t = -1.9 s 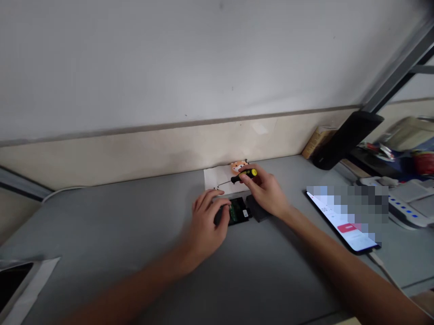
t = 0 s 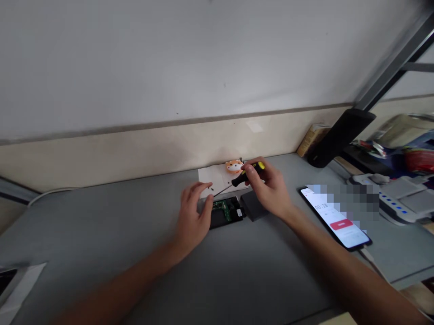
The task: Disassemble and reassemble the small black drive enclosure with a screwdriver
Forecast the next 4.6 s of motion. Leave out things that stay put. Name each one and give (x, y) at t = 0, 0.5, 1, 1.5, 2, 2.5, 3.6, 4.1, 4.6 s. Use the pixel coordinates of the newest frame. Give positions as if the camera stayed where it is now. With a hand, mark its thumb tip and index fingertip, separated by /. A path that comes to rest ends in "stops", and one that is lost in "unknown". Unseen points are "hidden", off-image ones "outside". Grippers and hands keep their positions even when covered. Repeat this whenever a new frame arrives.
black and yellow screwdriver: (240, 179) (236, 184) (234, 186) (234, 187) (224, 189) (222, 186) (227, 185) (223, 184) (220, 183)
left hand: (207, 195)/(211, 187) (203, 200)/(210, 198) (204, 202)/(212, 205) stops
right hand: (243, 165)/(241, 171) (235, 173)/(235, 176) (232, 177)/(233, 180) (231, 178)/(233, 181) (214, 182)/(226, 185) (214, 166)/(223, 178) (226, 162)/(234, 173) (233, 154)/(232, 168) (231, 155)/(223, 165)

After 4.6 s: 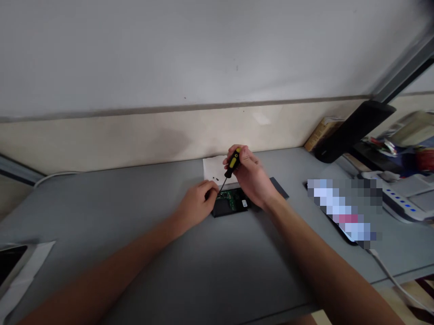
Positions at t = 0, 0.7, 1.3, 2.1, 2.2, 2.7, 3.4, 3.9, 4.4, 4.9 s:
black and yellow screwdriver: (229, 171) (230, 170) (235, 170) (244, 164) (250, 161) (260, 159) (245, 168) (243, 169) (241, 171) (238, 175)
left hand: (212, 190)/(219, 195) (212, 191)/(217, 196) (212, 191)/(217, 196) (214, 186)/(217, 189) (211, 182)/(214, 185) (208, 180)/(210, 181) (216, 189)/(219, 189) (215, 190)/(217, 191) (205, 187)/(212, 185) (211, 192)/(218, 194)
right hand: (243, 142)/(232, 153) (240, 144)/(235, 154) (248, 139)/(240, 152) (265, 135)/(258, 150) (273, 135)/(266, 146) (278, 137)/(274, 151) (263, 139)/(265, 155) (261, 138)/(265, 156) (255, 139)/(260, 160) (248, 145)/(254, 161)

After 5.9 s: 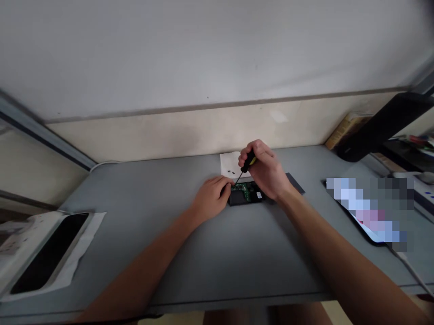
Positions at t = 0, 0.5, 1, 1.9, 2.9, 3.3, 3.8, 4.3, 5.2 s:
black and yellow screwdriver: (245, 167) (247, 164) (252, 161) (252, 166) (251, 164) (253, 167) (248, 165) (246, 161) (289, 189)
dark enclosure cover: (294, 184) (294, 184) (294, 184) (294, 184) (294, 184) (294, 184) (294, 184) (294, 184) (276, 189)
left hand: (227, 185)/(233, 187) (226, 185)/(233, 187) (226, 184)/(233, 186) (226, 185)/(233, 187) (226, 185)/(234, 187) (225, 185)/(233, 187) (225, 185)/(233, 187) (226, 185)/(234, 187) (231, 205)/(237, 180)
right hand: (253, 138)/(250, 154) (260, 132)/(249, 147) (264, 132)/(249, 145) (265, 133)/(254, 148) (267, 130)/(254, 147) (255, 139)/(262, 154) (245, 139)/(253, 152) (256, 135)/(253, 149) (286, 203)/(268, 180)

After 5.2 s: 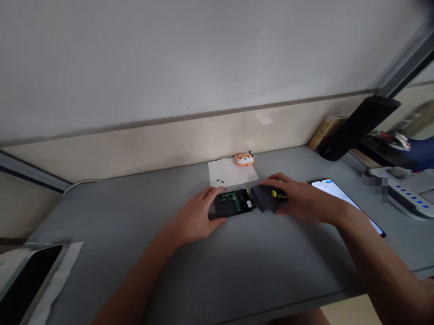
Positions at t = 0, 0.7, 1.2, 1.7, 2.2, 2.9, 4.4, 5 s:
black and yellow screwdriver: (278, 195) (257, 198) (253, 204) (276, 177) (264, 171) (260, 176) (258, 174) (262, 173)
dark enclosure cover: (266, 198) (247, 201) (239, 201) (243, 202) (244, 200) (239, 197) (230, 192) (230, 191)
left hand: (222, 217)/(227, 191) (226, 219)/(226, 194) (232, 219)/(230, 188) (236, 220)/(232, 196) (231, 213)/(230, 199) (223, 208)/(223, 201) (216, 201)/(213, 205) (216, 199)/(214, 202)
right hand: (276, 210)/(258, 188) (255, 216)/(244, 197) (243, 218)/(236, 197) (287, 160)/(271, 169) (275, 154)/(261, 171) (272, 156)/(258, 173) (268, 157)/(257, 173) (277, 156)/(263, 172)

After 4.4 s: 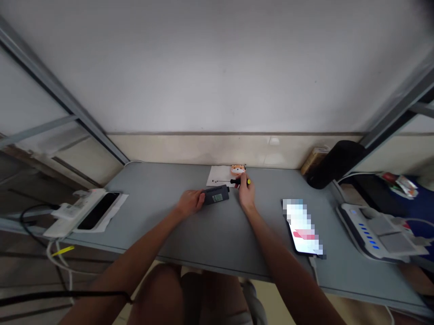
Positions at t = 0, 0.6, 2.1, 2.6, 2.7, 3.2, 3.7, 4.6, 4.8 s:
left hand: (205, 193)/(205, 197) (205, 192)/(206, 195) (206, 196)/(208, 188) (205, 193)/(208, 193) (205, 193)/(208, 193) (205, 193)/(207, 191) (205, 193)/(207, 191) (205, 193)/(208, 194) (205, 194)/(209, 194)
right hand: (243, 171)/(236, 181) (253, 172)/(243, 181) (239, 170)/(234, 184) (239, 171)/(234, 185) (239, 172)/(234, 185) (239, 171)/(233, 184) (237, 172)/(233, 185) (239, 173)/(234, 185) (241, 170)/(237, 181)

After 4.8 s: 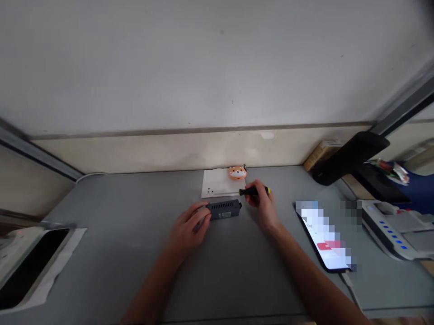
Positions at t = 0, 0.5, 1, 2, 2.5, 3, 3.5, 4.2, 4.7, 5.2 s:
black and yellow screwdriver: (245, 191) (235, 192) (258, 187) (263, 195) (260, 198) (265, 194) (263, 193) (264, 191) (265, 190) (249, 190)
black enclosure base with circuit board: (224, 210) (223, 212) (226, 208) (227, 209) (223, 212) (226, 211) (223, 212) (221, 211) (232, 219) (231, 218)
dark enclosure cover: (224, 205) (224, 206) (231, 202) (230, 203) (228, 205) (229, 204) (226, 206) (222, 206) (232, 227) (232, 226)
left hand: (206, 215)/(211, 214) (204, 215)/(209, 213) (222, 205)/(228, 205) (227, 211)/(231, 211) (227, 212)/(233, 210) (225, 211)/(236, 211) (223, 211)/(233, 208) (207, 215)/(213, 206) (220, 212)/(223, 209) (221, 212)/(222, 208)
right hand: (252, 178)/(245, 190) (237, 186)/(234, 192) (267, 177)/(263, 185) (271, 183)/(271, 191) (271, 183)/(271, 191) (272, 184)/(272, 188) (273, 183)/(272, 187) (272, 182)/(272, 186) (274, 181)/(273, 186) (255, 180)/(252, 187)

